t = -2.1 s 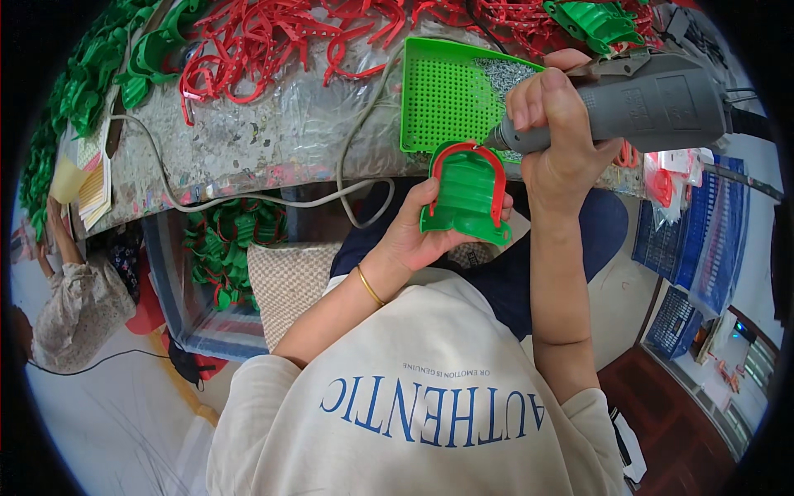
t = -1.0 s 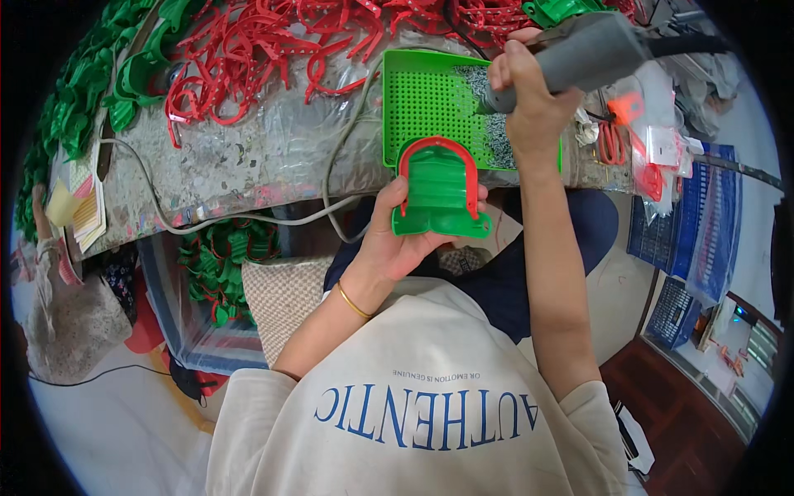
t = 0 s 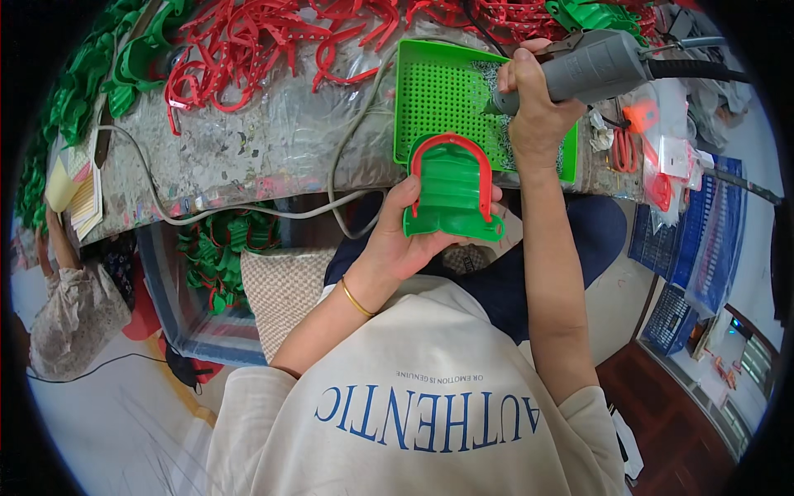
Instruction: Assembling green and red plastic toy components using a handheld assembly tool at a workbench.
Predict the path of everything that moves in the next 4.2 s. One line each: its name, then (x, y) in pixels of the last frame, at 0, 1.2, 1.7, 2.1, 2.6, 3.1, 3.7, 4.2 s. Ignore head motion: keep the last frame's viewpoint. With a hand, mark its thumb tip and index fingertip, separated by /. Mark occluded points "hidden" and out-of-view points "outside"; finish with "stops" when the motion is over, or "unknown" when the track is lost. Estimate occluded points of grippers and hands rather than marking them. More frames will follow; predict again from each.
gray electric screwdriver: (577, 72) (610, 382) (571, 396) (704, 197) (579, 70) (565, 71) outside (449, 469)
left hand: (411, 168)/(476, 167) (426, 173)/(473, 163) (426, 171)/(470, 159) (422, 175)/(479, 169) (417, 172)/(480, 167) (412, 175)/(479, 170) (413, 168)/(471, 161) (418, 171)/(470, 159)
right hand: (515, 51)/(520, 42) (577, 159)/(572, 131) (570, 174)/(570, 162) (573, 81)/(579, 65) (508, 47)/(517, 42) (506, 50)/(514, 43) (547, 162)/(542, 111) (522, 159)/(512, 114)

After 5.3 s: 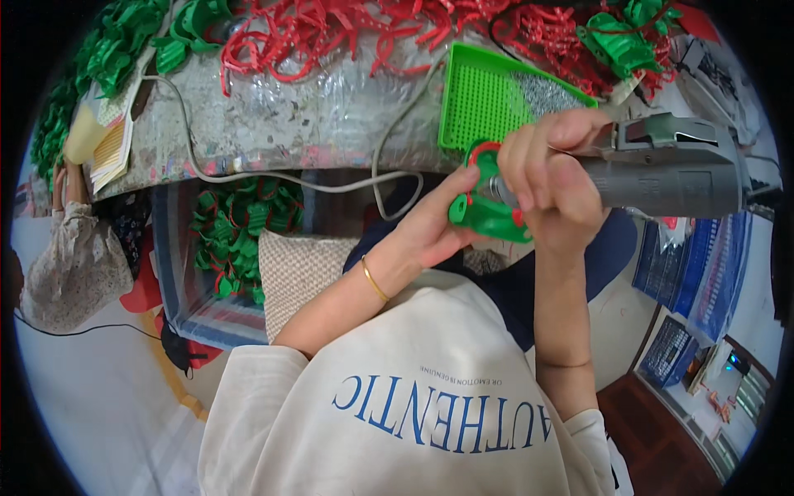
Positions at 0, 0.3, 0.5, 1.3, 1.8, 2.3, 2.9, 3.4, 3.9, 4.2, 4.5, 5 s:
gray electric screwdriver: (639, 176) (735, 135) (726, 114) (698, 52) (679, 12) stops
green toy jaw with red teeth: (490, 195) (316, 225) (243, 254) hidden hidden hidden hidden hidden hidden hidden hidden hidden
green toy head shell with eyes: hidden hidden hidden outside outside outside (424, 109) (425, 125) (450, 156) (455, 158) (414, 175) (401, 169)
red U-shaped teeth strip: hidden hidden hidden hidden hidden outside (426, 59) (431, 74) (485, 145) (462, 138) (432, 130) (400, 119)
left hand: (469, 165)/(499, 169) (283, 226)/(324, 180) (219, 246)/(239, 236) (279, 94)/(264, 70) outside outside (401, 125)/(392, 106) (404, 152)/(417, 99) (469, 218)/(419, 103) (461, 216)/(429, 111) (442, 236)/(397, 122) (386, 219)/(395, 136)
right hand: (558, 160)/(554, 127) (684, 89)/(672, 59) (679, 75)/(673, 55) (666, 78)/(679, 61) (613, 106)/(616, 83) (536, 121)/(536, 98) (462, 82)/(462, 71) (472, 104)/(474, 88) (459, 116)/(456, 100) (462, 122)/(457, 103) (446, 130)/(444, 113) (435, 137)/(435, 128)

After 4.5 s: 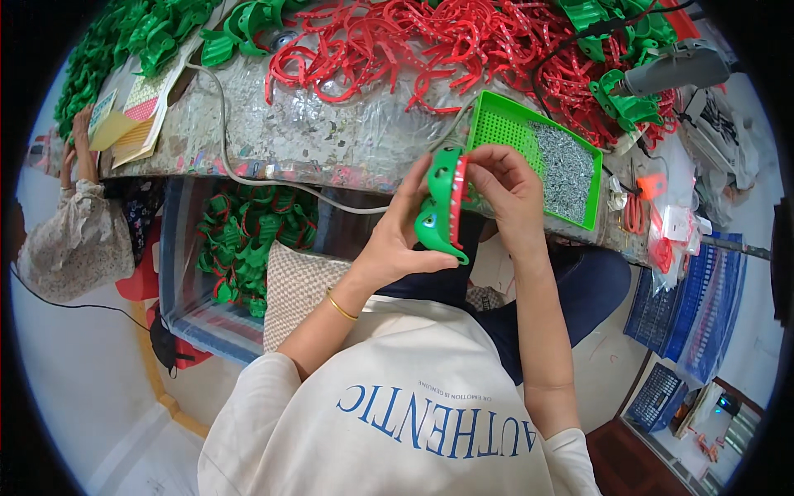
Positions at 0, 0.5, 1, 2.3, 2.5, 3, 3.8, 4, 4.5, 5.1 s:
green toy head shell with eyes: (443, 205) (430, 199) (407, 199) hidden hidden hidden hidden hidden hidden hidden
red U-shaped teeth strip: (460, 167) (433, 154) (412, 152) (463, 111) (466, 134) (466, 166) (567, 178) (556, 192) (551, 194) (559, 181)
green toy jaw shell: (248, 24) (248, 24) (248, 24) (250, 16) (238, 30) (457, 224) (535, 227) (556, 237) (557, 231) (554, 221)
left hand: (460, 263)/(430, 157) (412, 241)/(424, 169) (354, 216)/(423, 185) (247, 26)/(234, 31) (216, 38)/(219, 42) (435, 184)/(449, 189) (499, 187)/(539, 202) (529, 209)/(547, 202) (539, 227)/(544, 195) (548, 238)/(540, 180)
right hand: (472, 169)/(471, 154) (461, 174)/(462, 166) (455, 178)/(454, 173) (488, 164)/(487, 153) (490, 182)/(493, 169) (502, 201)/(505, 184) (591, 215)/(593, 204) (580, 218)/(584, 211) (574, 229)/(573, 219) (570, 220)/(568, 209)

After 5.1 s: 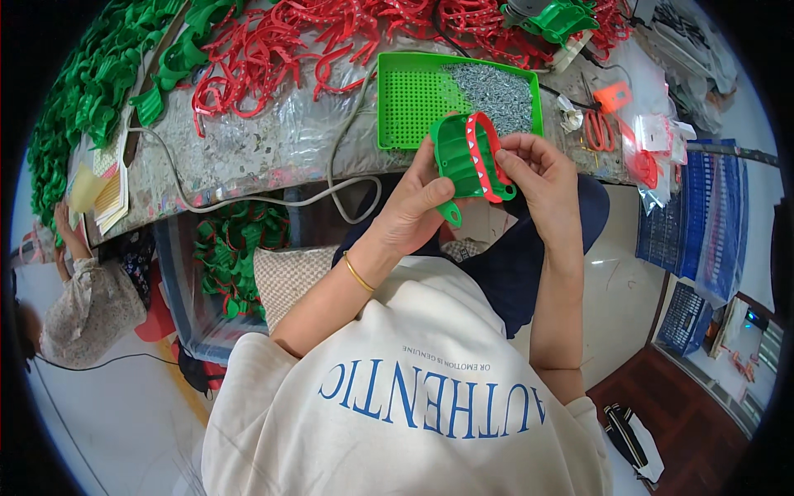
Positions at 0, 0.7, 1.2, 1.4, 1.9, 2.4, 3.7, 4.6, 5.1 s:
gray electric screwdriver: (526, 6) (526, 6) (526, 6) (526, 6) outside (572, 26) (520, 48) (545, 78) (554, 97)
red U-shaped teeth strip: (478, 117) (472, 126) (456, 134) (437, 139) (439, 147) (439, 147) (440, 142) stops
green toy jaw shell: (464, 161) (465, 168) (457, 181) (436, 185) (439, 193) (439, 189) (440, 184) stops
left hand: (455, 182)/(455, 122) (479, 194)/(454, 123) (422, 177)/(468, 148) (399, 176)/(447, 136) (400, 174)/(464, 165) (402, 173)/(466, 174) (405, 164)/(466, 171) (405, 165)/(464, 167) (414, 165)/(468, 170)
right hand: (501, 154)/(498, 143) (495, 158)/(499, 149) (490, 176)/(494, 145) (488, 161)/(492, 124) outside (512, 22)/(504, 4) (468, 39)/(475, 34) (479, 67)/(476, 53) (480, 77)/(480, 72)

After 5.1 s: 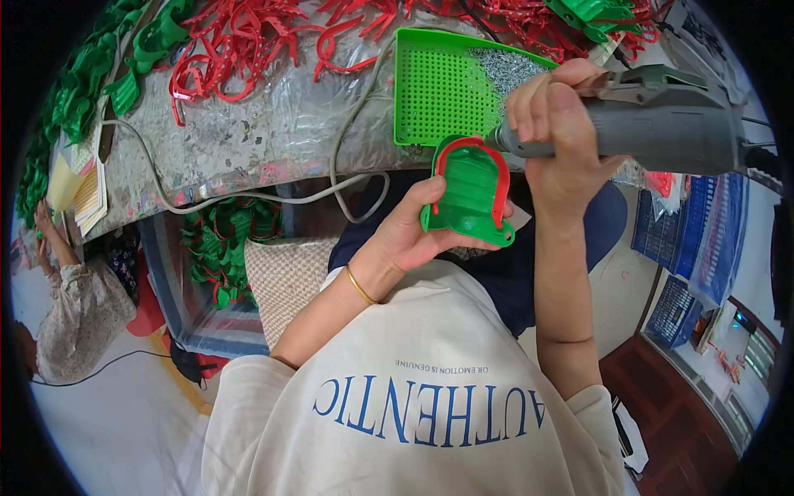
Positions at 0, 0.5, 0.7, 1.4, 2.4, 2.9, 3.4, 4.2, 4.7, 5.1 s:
gray electric screwdriver: (627, 129) (593, 36) (565, 34) (562, 36) (641, 161) (647, 174) (589, 48) (591, 54) (612, 156) (594, 161)
red U-shaped teeth strip: (473, 141) (457, 116) (455, 112) (453, 110) (456, 109) (454, 110) (451, 114) (448, 114) stops
green toy jaw shell: (469, 192) (457, 167) (454, 161) (454, 160) (456, 158) (455, 157) (451, 162) (452, 164) stops
left hand: (439, 171)/(494, 176) (415, 144)/(483, 150) (413, 138)/(479, 143) (415, 134)/(479, 142) (420, 135)/(473, 137) (413, 137)/(468, 135) (410, 142)/(472, 142) unknown
right hand: (549, 89)/(547, 80) (523, 14)/(533, 6) (505, 17)/(510, 14) (515, 23)/(522, 23) (572, 114)/(565, 96) (570, 128)/(569, 112) (525, 27)/(531, 22) (538, 27)/(545, 23) (521, 99)/(515, 60) (501, 102)/(494, 73)

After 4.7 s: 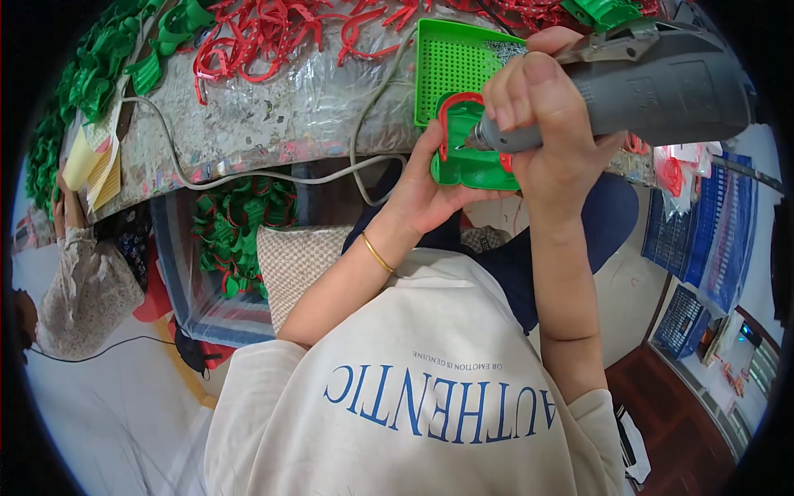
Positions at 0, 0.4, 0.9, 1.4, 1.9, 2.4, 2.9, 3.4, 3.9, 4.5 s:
gray electric screwdriver: (620, 97) (605, 104) (583, 117) (703, 49) (688, 32) hidden hidden hidden hidden hidden
red U-shaped teeth strip: (465, 97) (463, 100) (461, 100) (279, 198) hidden hidden hidden hidden hidden hidden
green toy jaw shell: (471, 146) (470, 151) (467, 150) (286, 231) hidden hidden hidden hidden hidden hidden
green toy jaw shell: (144, 73) (144, 73) (144, 73) (144, 73) (144, 73) (143, 62) (329, 139) (382, 156) (328, 176) (340, 154)
red U-shaped teeth strip: hidden hidden hidden (351, 29) (351, 29) (351, 29) (351, 29) (351, 29) (351, 29) (370, 78)
left hand: (428, 113)/(489, 119) (436, 114)/(491, 117) (434, 114)/(486, 117) (249, 238)/(285, 185) (216, 158)/(213, 140) (155, 69)/(154, 70) (283, 179)/(290, 163) (327, 190)/(341, 124) (274, 172)/(336, 130) (303, 165)/(348, 119)
right hand: (537, 65)/(531, 33) (520, 68)/(513, 45) (517, 88)/(512, 71) (665, 31)/outside (678, 65)/(676, 46) (641, 103)/(641, 88) (459, 85)/(449, 52) (419, 140)/(415, 106) (384, 57)/(388, 39) (387, 113)/(392, 94)

